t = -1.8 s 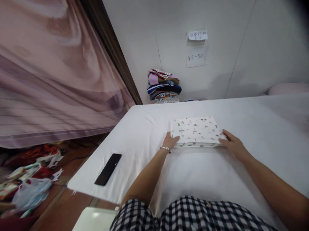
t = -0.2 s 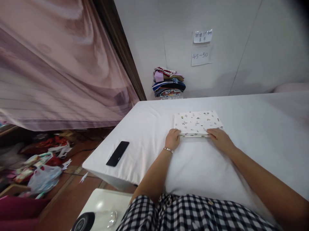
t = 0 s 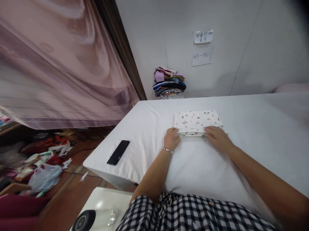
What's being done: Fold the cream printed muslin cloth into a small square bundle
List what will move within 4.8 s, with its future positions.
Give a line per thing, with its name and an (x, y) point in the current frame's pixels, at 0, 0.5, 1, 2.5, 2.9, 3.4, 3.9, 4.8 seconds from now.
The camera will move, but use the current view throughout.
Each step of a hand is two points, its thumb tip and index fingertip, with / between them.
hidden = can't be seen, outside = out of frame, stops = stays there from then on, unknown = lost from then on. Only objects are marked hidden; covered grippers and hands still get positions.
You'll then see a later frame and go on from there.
left hand: (178, 137)/(179, 129) (179, 134)/(180, 131) (181, 137)/(178, 127) (175, 130)/(175, 130) (177, 132)/(176, 130) (181, 136)/(178, 129) (181, 135)/(179, 129) (180, 138)/(183, 131)
right hand: (207, 134)/(203, 131) (205, 133)/(201, 131) (201, 135)/(197, 130) (216, 129)/(215, 127) (218, 129)/(217, 126) (192, 136)/(189, 130) (180, 114)/(179, 112) (177, 116)/(177, 117)

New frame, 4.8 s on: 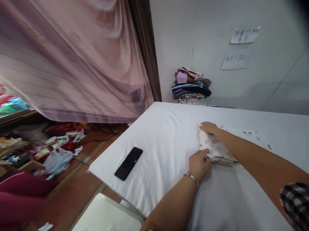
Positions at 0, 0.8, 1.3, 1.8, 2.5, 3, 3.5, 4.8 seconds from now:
cream printed muslin cloth: (230, 148) (234, 143) (232, 145) (230, 144) (228, 144) (225, 145) (226, 143) (226, 133)
left hand: (207, 159)/(211, 151) (205, 157)/(208, 150) (206, 153)/(202, 146) (205, 144)/(198, 144) (200, 143)/(195, 143) (201, 129)/(192, 129) (202, 123)/(198, 125) (210, 143)/(209, 139)
right hand: (200, 127)/(200, 127) (203, 138)/(202, 132) (269, 157)/(265, 150) (267, 156)/(269, 153) (266, 161)/(266, 153) (249, 135)/(256, 130) (246, 127)/(250, 121) (255, 154)/(244, 150)

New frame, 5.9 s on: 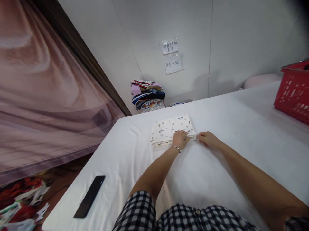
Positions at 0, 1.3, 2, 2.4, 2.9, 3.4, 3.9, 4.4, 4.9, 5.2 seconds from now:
left hand: (190, 137)/(188, 135) (194, 139)/(192, 135) (192, 134)/(191, 134) (194, 138)/(192, 136) (189, 132)/(189, 131) (189, 133)/(189, 132) (190, 135)/(190, 134) (191, 140)/(192, 133) (193, 139)/(191, 128) (190, 134)/(190, 128)
right hand: (198, 139)/(199, 141) (194, 136)/(198, 139) (195, 137)/(198, 140) (195, 135)/(199, 137) (195, 138)/(199, 142) (194, 137)/(197, 139) (195, 135)/(198, 132) (194, 131)/(196, 129) (194, 129)/(196, 128) (197, 132)/(199, 135)

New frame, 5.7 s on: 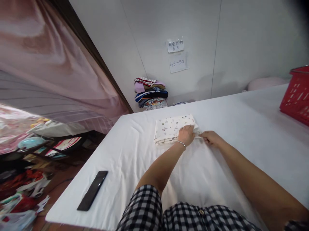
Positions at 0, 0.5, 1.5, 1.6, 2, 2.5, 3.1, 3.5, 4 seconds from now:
left hand: (193, 133)/(194, 127) (195, 136)/(196, 130) (161, 146)/(157, 138) (159, 147)/(155, 142) (160, 145)/(160, 145) (160, 147)/(159, 145) (160, 145)/(160, 144) (157, 146)/(159, 142) (171, 142)/(168, 135)

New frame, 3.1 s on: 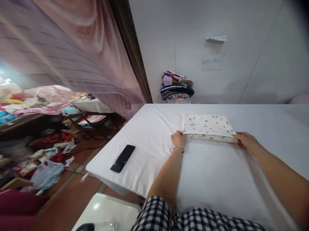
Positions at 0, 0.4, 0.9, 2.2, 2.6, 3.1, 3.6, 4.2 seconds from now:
left hand: (183, 136)/(183, 135) (181, 136)/(183, 133) (196, 136)/(192, 129) (196, 121)/(191, 116) (195, 122)/(190, 116) (202, 133)/(198, 126) (199, 140)/(198, 130) (189, 136)/(193, 133)
right hand: (231, 136)/(234, 134) (232, 136)/(233, 134) (234, 137)/(235, 135) (215, 124)/(217, 120) (214, 123)/(216, 120) (214, 134)/(214, 127) (218, 141)/(214, 133) (231, 141)/(220, 135)

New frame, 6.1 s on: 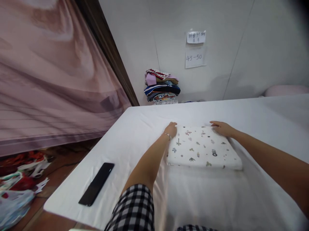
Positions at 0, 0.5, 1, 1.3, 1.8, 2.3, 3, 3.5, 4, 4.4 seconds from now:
cream printed muslin cloth: (203, 147) (199, 146) (196, 143) (197, 144) (199, 144) (198, 144) (199, 144) (201, 145) (201, 145) (198, 143)
left hand: (174, 127)/(176, 124) (189, 138)/(185, 129) (193, 150)/(187, 138) (190, 149)/(186, 139) (188, 153)/(185, 147) (177, 148)/(174, 143) (171, 145)/(168, 141) (170, 142)/(168, 142) (173, 137)/(170, 135) (184, 137)/(177, 130)
right hand: (215, 128)/(209, 122) (200, 137)/(197, 128) (201, 151)/(200, 140) (217, 146)/(212, 140) (232, 154)/(233, 157) (231, 152)/(229, 152) (224, 140)/(225, 145) (225, 139)/(226, 144) (219, 137)/(221, 133) (206, 139)/(208, 132)

